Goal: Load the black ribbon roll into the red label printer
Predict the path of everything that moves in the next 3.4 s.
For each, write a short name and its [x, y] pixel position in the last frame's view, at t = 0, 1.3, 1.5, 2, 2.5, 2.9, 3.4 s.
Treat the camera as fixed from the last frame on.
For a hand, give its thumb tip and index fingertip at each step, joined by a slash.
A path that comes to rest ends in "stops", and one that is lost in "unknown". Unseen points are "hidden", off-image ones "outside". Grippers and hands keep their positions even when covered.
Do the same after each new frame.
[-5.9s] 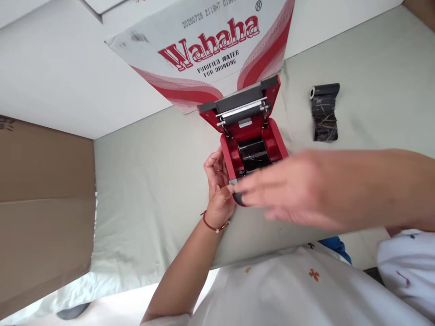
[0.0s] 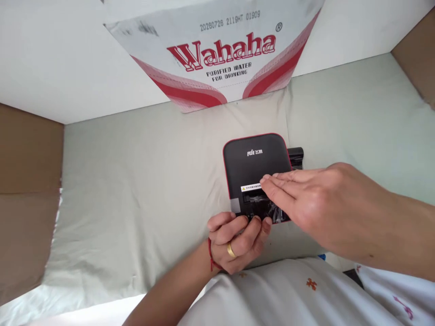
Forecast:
black ribbon roll: [296, 158] [296, 158] [296, 158] [296, 158] [296, 158] [296, 158] [324, 192]
black ribbon roll: [262, 206] [262, 206] [262, 206] [258, 172] [335, 160] [325, 167] [318, 171]
left hand: [260, 219]/[265, 233] [237, 204]/[203, 155] [237, 204]/[210, 155] [238, 206]/[226, 155] stops

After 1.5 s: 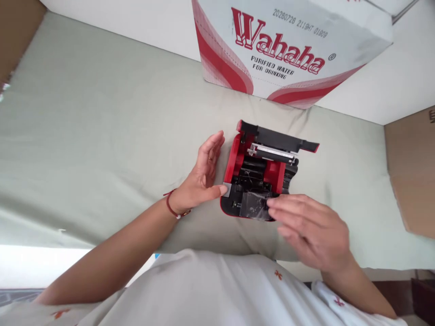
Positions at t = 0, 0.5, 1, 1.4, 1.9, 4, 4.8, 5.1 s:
red and black label printer with hinged lid: [260, 174] [257, 165] [258, 167] [255, 167] [257, 167] [257, 171] stops
black ribbon roll: [290, 174] [290, 174] [290, 174] [290, 174] [306, 209] [254, 197] stops
black ribbon roll: [253, 174] [253, 171] [327, 186] [307, 191] stops
left hand: [225, 192]/[218, 134] [227, 193]/[234, 142] [227, 193]/[234, 142] [229, 190]/[236, 142] [228, 190]/[235, 142] [227, 222]/[237, 193] [230, 193]/[215, 148] [230, 190]/[220, 131]
right hand: [279, 219]/[265, 214] [267, 167]/[262, 165] [325, 196]/[320, 182] [312, 175]/[308, 169] [314, 206]/[308, 197] [305, 193]/[276, 188] [272, 226]/[245, 219] [280, 241]/[260, 238]

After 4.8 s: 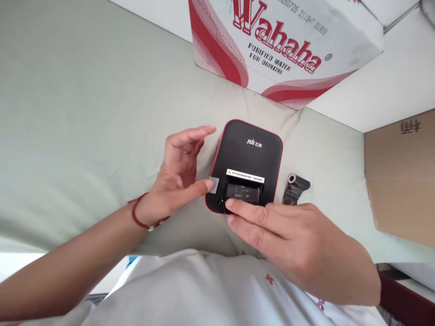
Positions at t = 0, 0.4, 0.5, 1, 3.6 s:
red and black label printer with hinged lid: [246, 168] [246, 169] [246, 163] [246, 160] [246, 158]
black ribbon roll: [243, 193] [243, 193] [243, 193] [244, 164] [272, 227]
left hand: [217, 190]/[204, 138] [218, 186]/[210, 122] [218, 187]/[213, 124] [220, 183]/[225, 133] [178, 190]/[189, 185]
right hand: [261, 226]/[232, 218] [267, 241]/[246, 238] [263, 238]/[243, 235] [260, 159]/[252, 157] unknown

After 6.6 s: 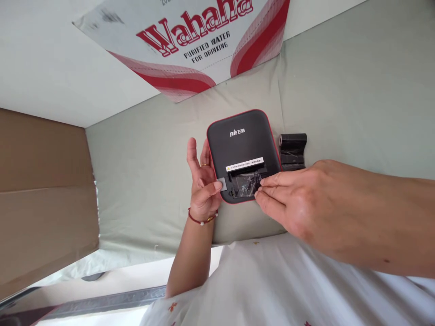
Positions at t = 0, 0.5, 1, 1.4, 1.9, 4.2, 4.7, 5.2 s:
red and black label printer with hinged lid: [243, 156] [241, 145] [240, 143] [244, 147] [245, 148] [243, 155] [245, 155] [240, 145]
black ribbon roll: [293, 149] [293, 149] [293, 149] [293, 149] [294, 169] [246, 182] [246, 182] [241, 143]
black ribbon roll: [247, 184] [239, 151] [236, 158] [330, 141] [332, 138] stops
left hand: [224, 186]/[193, 140] [223, 185]/[203, 141] [222, 185]/[212, 144] [219, 184]/[212, 144] [219, 183]/[213, 146] [215, 189]/[210, 174] [223, 184]/[184, 150] [222, 181]/[203, 147]

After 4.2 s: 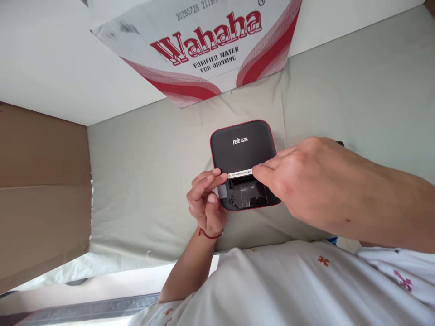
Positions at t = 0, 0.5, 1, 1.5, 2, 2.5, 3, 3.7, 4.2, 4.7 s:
red and black label printer with hinged lid: [245, 165] [247, 165] [243, 154] [245, 156] stops
black ribbon roll: [247, 193] [247, 193] [244, 152] [243, 161] [243, 162] [249, 167] [285, 156] [289, 157] stops
black ribbon roll: [340, 144] [340, 144] [340, 144] [340, 144] [340, 144] [340, 144] [340, 144] [326, 162] [335, 204] [247, 156]
left hand: [215, 197]/[211, 182] [223, 192]/[187, 156] [222, 189]/[205, 153] [219, 190]/[214, 156] [217, 190]/[214, 157] [218, 189]/[214, 157] [217, 187]/[211, 160] [189, 238]/[189, 235] [185, 220]/[189, 219] [245, 213]/[254, 211]
right hand: [297, 186]/[279, 188] [289, 219]/[265, 222] [256, 170]/[256, 178] [253, 146]/[250, 153] [253, 146]/[250, 152] [263, 160]/[250, 161] [291, 136]/[280, 129] [330, 156]/[326, 144] [349, 205]/[330, 186] [255, 154]/[246, 144]

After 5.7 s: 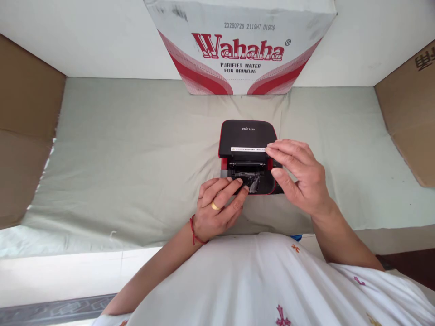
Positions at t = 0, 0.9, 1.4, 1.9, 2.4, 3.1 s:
black ribbon roll: [247, 179] [247, 179] [247, 179] [247, 179] [245, 159] [307, 174]
left hand: [237, 195]/[253, 191] [224, 175]/[218, 153] [224, 177]/[206, 128] [225, 175]/[209, 134] [226, 177]/[222, 139] [226, 176]/[223, 139]
right hand: [273, 169]/[261, 155] [266, 171]/[256, 166] [266, 200]/[251, 191] [261, 198]/[251, 195] [256, 151]/[248, 154] [306, 172]/[303, 166]

